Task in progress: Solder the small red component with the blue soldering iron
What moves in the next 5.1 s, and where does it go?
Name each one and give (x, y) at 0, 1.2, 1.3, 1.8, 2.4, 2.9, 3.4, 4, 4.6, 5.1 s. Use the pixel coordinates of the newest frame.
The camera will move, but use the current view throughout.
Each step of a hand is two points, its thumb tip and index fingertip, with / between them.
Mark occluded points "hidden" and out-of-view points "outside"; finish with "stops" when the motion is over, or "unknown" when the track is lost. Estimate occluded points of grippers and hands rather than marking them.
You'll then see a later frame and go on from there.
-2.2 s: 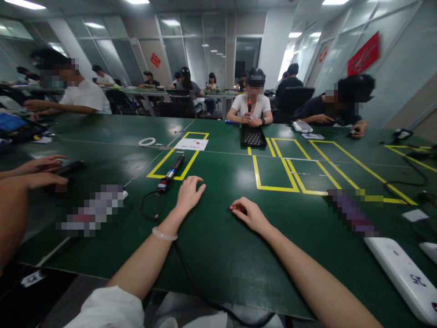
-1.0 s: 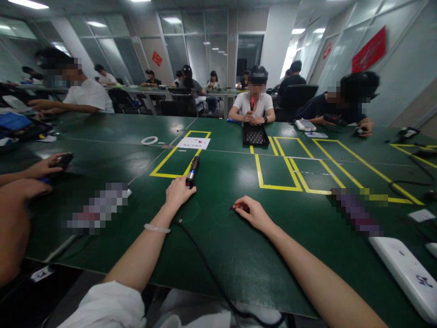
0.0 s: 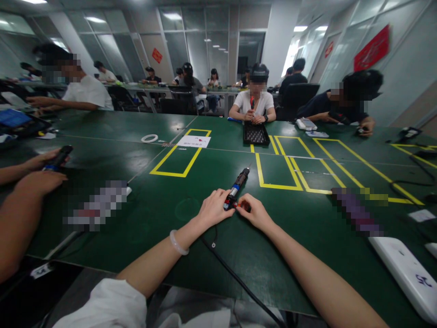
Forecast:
blue and black corded soldering iron: (235, 191) (226, 182) (216, 178) (169, 169) (162, 167) stops
left hand: (232, 210)/(233, 192) (222, 197)/(221, 182) (213, 192)/(212, 178) (169, 180)/(163, 172) (161, 180)/(157, 178) (211, 186)/(212, 184) (238, 208)/(239, 195) (236, 205)/(237, 201) (236, 204)/(237, 201) (166, 182)/(156, 174)

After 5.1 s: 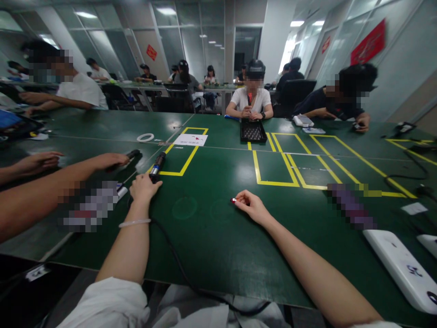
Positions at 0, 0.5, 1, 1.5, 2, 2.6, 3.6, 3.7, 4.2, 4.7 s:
blue and black corded soldering iron: (156, 169) (165, 170) (214, 178) (232, 187) (232, 186) (234, 182) (154, 168) stops
small red component: (234, 200) (233, 200) (235, 198) (236, 201) (235, 202) (231, 200) hidden hidden (166, 171) (229, 204)
left hand: (163, 181)/(152, 173) (175, 182)/(163, 177) (218, 196)/(212, 183) (234, 209)/(231, 190) (234, 208)/(232, 189) (230, 202)/(230, 185) (156, 181)/(150, 174) (156, 181)/(150, 175) (171, 174)/(170, 174) (230, 207)/(232, 200)
right hand: (235, 202)/(236, 201) (235, 202)/(236, 201) (237, 201)/(238, 198) (237, 204)/(238, 202) (238, 202)/(237, 202) (236, 207)/(234, 201) (237, 207)/(233, 203) (237, 207)/(233, 203) (236, 207)/(233, 203) (233, 212)/(230, 207)

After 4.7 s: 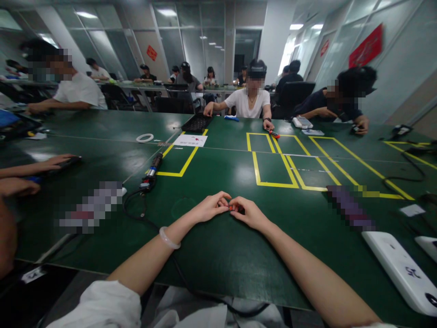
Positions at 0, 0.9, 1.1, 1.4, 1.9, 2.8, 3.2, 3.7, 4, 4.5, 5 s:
blue and black corded soldering iron: (152, 170) (152, 170) (152, 170) (152, 170) (152, 170) (155, 172) (191, 175) (229, 188) stops
left hand: (229, 208)/(231, 201) (229, 207)/(230, 205) (230, 206)/(230, 204) (231, 207)/(232, 204) (230, 204)/(231, 201) (163, 186)/(153, 180) (198, 190)/(191, 182) (229, 208)/(227, 192) (229, 210)/(228, 193) (229, 212)/(230, 194) (233, 207)/(230, 192)
right hand: (233, 213)/(230, 208) (233, 209)/(231, 205) (232, 209)/(232, 206) (234, 205)/(233, 204) (233, 207)/(234, 204) (234, 206)/(235, 203) (234, 206)/(234, 203) (237, 206)/(237, 203) (237, 206)/(237, 203) (234, 210)/(234, 207) (235, 207)/(233, 207)

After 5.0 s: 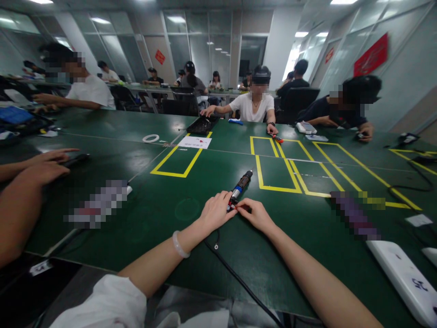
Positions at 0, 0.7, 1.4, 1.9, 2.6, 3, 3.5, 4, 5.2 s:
blue and black corded soldering iron: (238, 191) (205, 173) (166, 169) (167, 168) stops
small red component: (234, 207) hidden hidden (171, 172) (239, 204) (239, 204) (240, 203) (239, 203) (236, 204)
left hand: (236, 209)/(234, 194) (200, 186)/(196, 177) (167, 181)/(161, 176) (175, 173)/(173, 173) (240, 208)/(241, 201) (238, 208)/(239, 204) (240, 206)/(240, 202) (239, 205)/(239, 202) (175, 184)/(166, 178)

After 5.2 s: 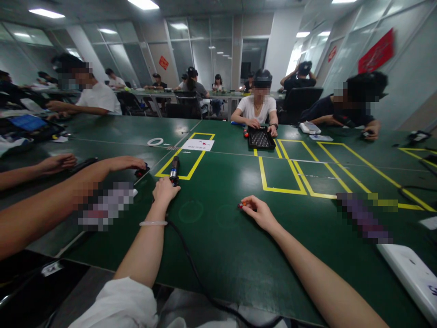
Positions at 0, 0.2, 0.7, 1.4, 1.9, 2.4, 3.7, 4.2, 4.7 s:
blue and black corded soldering iron: (174, 172) (192, 174) (237, 189) (240, 190) (240, 189) (197, 174) (170, 174) stops
small red component: (240, 206) (240, 206) (244, 203) (239, 206) (238, 204) hidden (226, 196) (240, 210) (241, 206)
left hand: (179, 187)/(170, 181) (196, 189)/(189, 182) (236, 208)/(234, 194) (238, 212)/(237, 195) (239, 205)/(237, 190) (196, 187)/(192, 177) (227, 200)/(228, 199) (240, 213)/(242, 205) (241, 209)/(240, 207)

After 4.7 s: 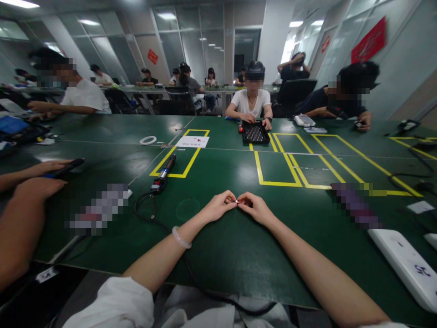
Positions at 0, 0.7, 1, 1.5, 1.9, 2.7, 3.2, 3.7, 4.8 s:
blue and black corded soldering iron: (164, 173) (164, 173) (164, 173) (166, 171) (177, 172) (237, 187) (238, 188) (237, 186) (160, 169)
left hand: (237, 204)/(236, 202) (238, 205)/(239, 201) (235, 197)/(235, 196) (170, 185)/(160, 181) (182, 187)/(175, 181) (235, 209)/(235, 192) (237, 209)/(236, 192) (237, 204)/(234, 189) (161, 179)/(155, 174)

